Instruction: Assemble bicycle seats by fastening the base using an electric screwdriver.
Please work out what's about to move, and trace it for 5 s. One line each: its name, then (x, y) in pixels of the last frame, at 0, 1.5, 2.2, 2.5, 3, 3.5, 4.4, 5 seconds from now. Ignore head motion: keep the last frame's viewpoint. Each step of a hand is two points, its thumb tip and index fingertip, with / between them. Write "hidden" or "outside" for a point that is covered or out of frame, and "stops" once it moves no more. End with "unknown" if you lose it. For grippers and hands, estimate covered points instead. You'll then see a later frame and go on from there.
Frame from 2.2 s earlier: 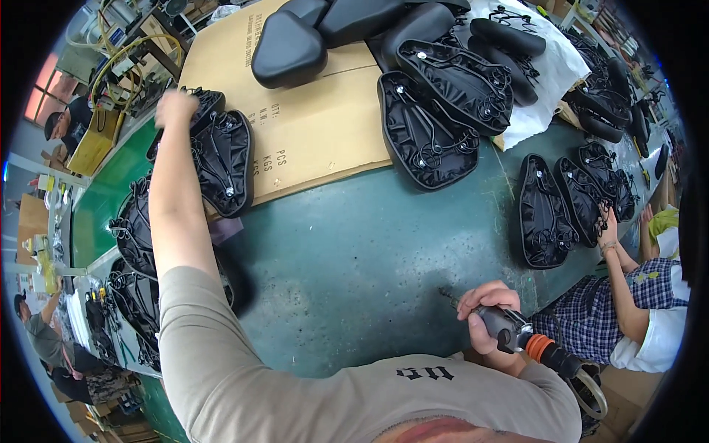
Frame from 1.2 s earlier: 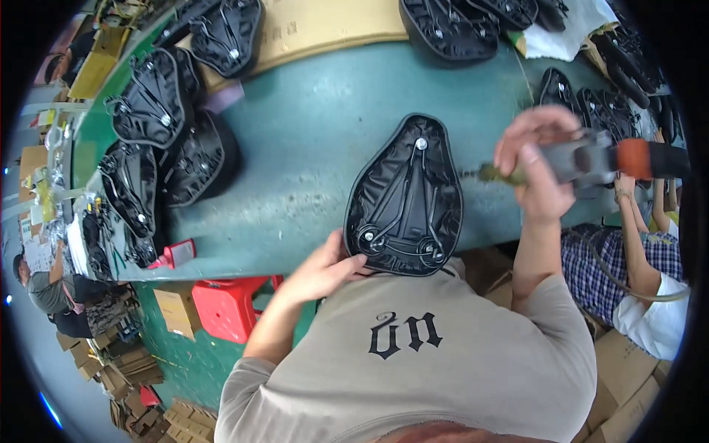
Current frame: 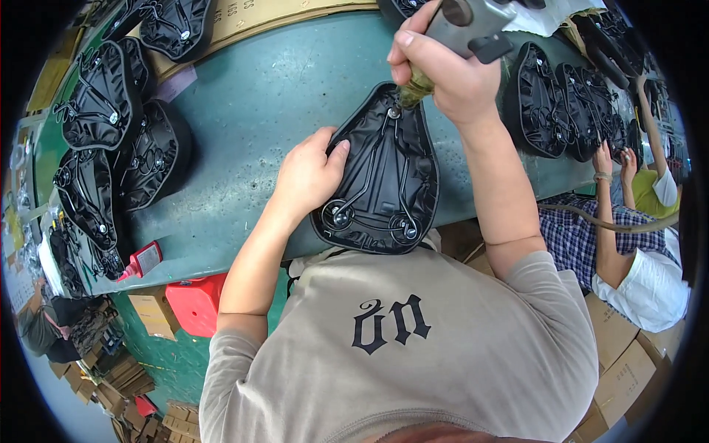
electric screwdriver with orange collar: (465, 28) (545, 216) (449, 200) (533, 255) (500, 168) (509, 178) (599, 246) (428, 38)
black bicycle seat: (379, 177) (289, 170) (275, 180) (275, 177) outside outside hidden hidden
black bicycle seat: (539, 100) (539, 100) (539, 100) (539, 100) (539, 100) (539, 100) (450, 133) (316, 222)
left hand: (343, 144)/(334, 133) (304, 151)/(290, 135) (308, 158)/(293, 139) (310, 166)/(293, 140) outside/(184, 13) outside/(92, 30) (377, 108)/(359, 106) (319, 158)/(300, 169)
right hand: (397, 47)/(399, 30) (531, 224)/(533, 151) (369, 197)/(378, 179) (455, 247)/(486, 194) (449, 169)/(463, 145) (459, 172)/(476, 151) (550, 215)/(576, 179) (351, 60)/(345, 34)

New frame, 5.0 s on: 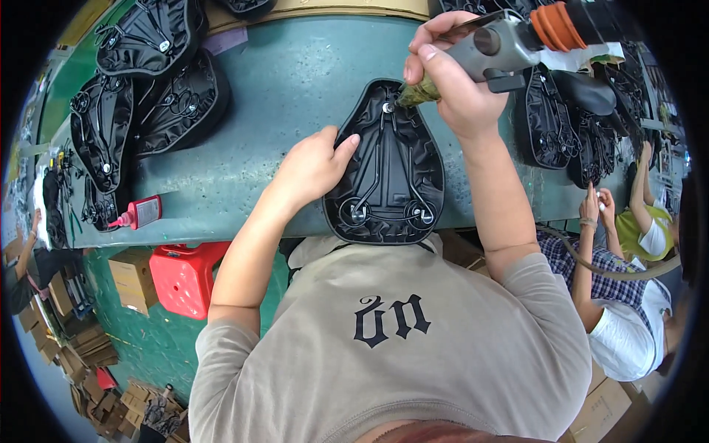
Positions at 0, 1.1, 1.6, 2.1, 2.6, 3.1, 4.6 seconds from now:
electric screwdriver with orange collar: (493, 50) (440, 23) (574, 120) (504, 70) (586, 170) (510, 139) (527, 133)
black bicycle seat: (385, 168) (385, 171) (354, 136) (347, 132) (345, 120) (335, 123) (336, 123)
left hand: (355, 140)/(330, 149) (350, 135)/(335, 142) (332, 121)/(344, 81) (342, 112)/(353, 99) (344, 123)/(329, 95) (343, 131)/(333, 93) (328, 127)/(307, 117)
right hand: (426, 50)/(428, 28) (392, 29)/(389, 4) (526, 104)/(527, 58) (450, 77)/(447, 59) (545, 164)/(552, 104) (434, 124)/(453, 90) (485, 124)/(498, 106)

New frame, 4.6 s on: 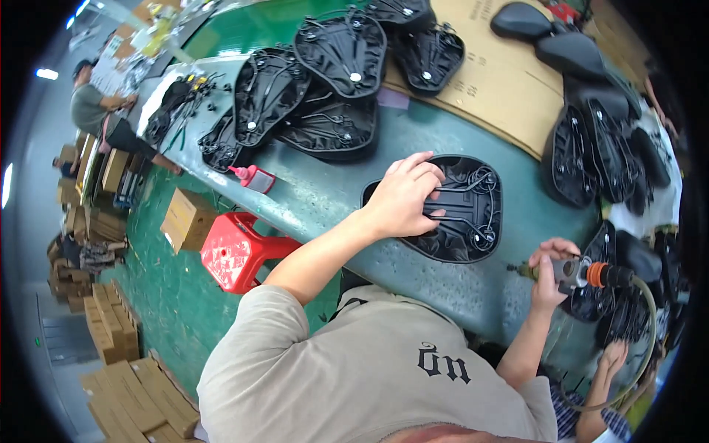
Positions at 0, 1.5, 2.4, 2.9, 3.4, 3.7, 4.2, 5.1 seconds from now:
electric screwdriver with orange collar: (571, 272) (554, 279) (613, 292) (567, 189) (556, 164) (556, 164) (599, 260) (603, 279)
black bicycle seat: (443, 208) hidden (216, 120) stops
black bicycle seat: (569, 157) (569, 157) (475, 219) (463, 260) (463, 256) (463, 260) (456, 218) (446, 213)
left hand: (434, 209)/(425, 193) (314, 15)/(312, 5) (431, 216)/(419, 219) (452, 219)/(440, 218) (452, 223)/(440, 223) (451, 223)/(439, 224) (438, 200)/(455, 172) (444, 207)/(448, 188)
right hand: (543, 256)/(558, 245) (529, 255)/(549, 242) (585, 267)/(598, 248) (524, 178)/(533, 162) (518, 163)/(518, 159) (517, 161)/(521, 156) (578, 246)/(587, 213) (582, 269)/(592, 226)

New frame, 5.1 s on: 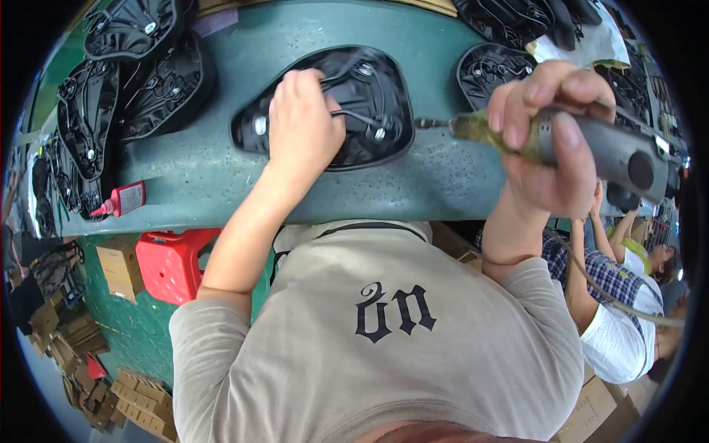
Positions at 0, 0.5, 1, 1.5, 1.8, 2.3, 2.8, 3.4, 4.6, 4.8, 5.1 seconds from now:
electric screwdriver with orange collar: (609, 155) (551, 121) (513, 119) (530, 126) (524, 124) (525, 142) (503, 147) (615, 261) outside (477, 8) (482, 11)
black bicycle seat: (329, 110) (336, 108) (330, 107) (317, 110) hidden (52, 151) (52, 165) stops
black bicycle seat: (493, 75) (493, 75) (493, 75) (493, 75) (493, 75) (493, 75) (493, 75) (507, 109) (388, 144) stops
left hand: (327, 102)/(323, 79) (336, 114)/(325, 80) (335, 111)/(326, 78) (306, 115)/(283, 105) unknown
right hand: (568, 138)/(572, 75) (474, 106)/(495, 64) (450, 106)/(462, 64) (483, 114)/(496, 90) (479, 112)/(490, 92) (476, 123)/(492, 105) (456, 129)/(482, 102) (588, 212)/(617, 200) (422, 17)/(421, 12) (422, 18)/(416, 11) (428, 23)/outside

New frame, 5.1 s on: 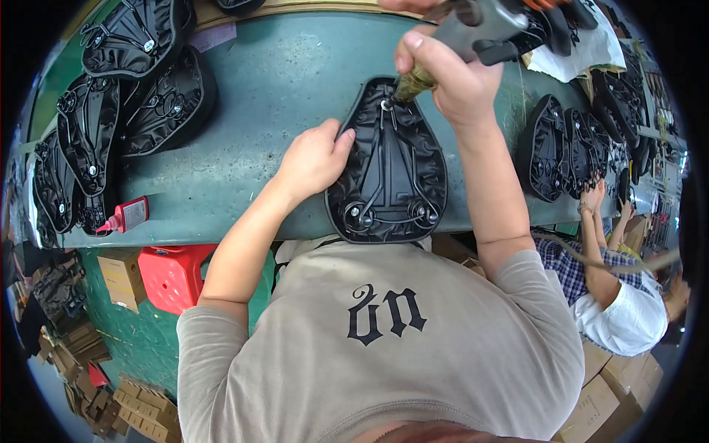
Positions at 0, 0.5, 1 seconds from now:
electric screwdriver with orange collar: (474, 28) (579, 145) (533, 111)
black bicycle seat: (387, 166) (363, 131) (352, 128)
left hand: (347, 132)/(329, 139) (344, 113)/(363, 94) (349, 109)/(359, 96)
right hand: (421, 43)/(424, 1) (533, 135)/(542, 85) (481, 106)/(482, 70)

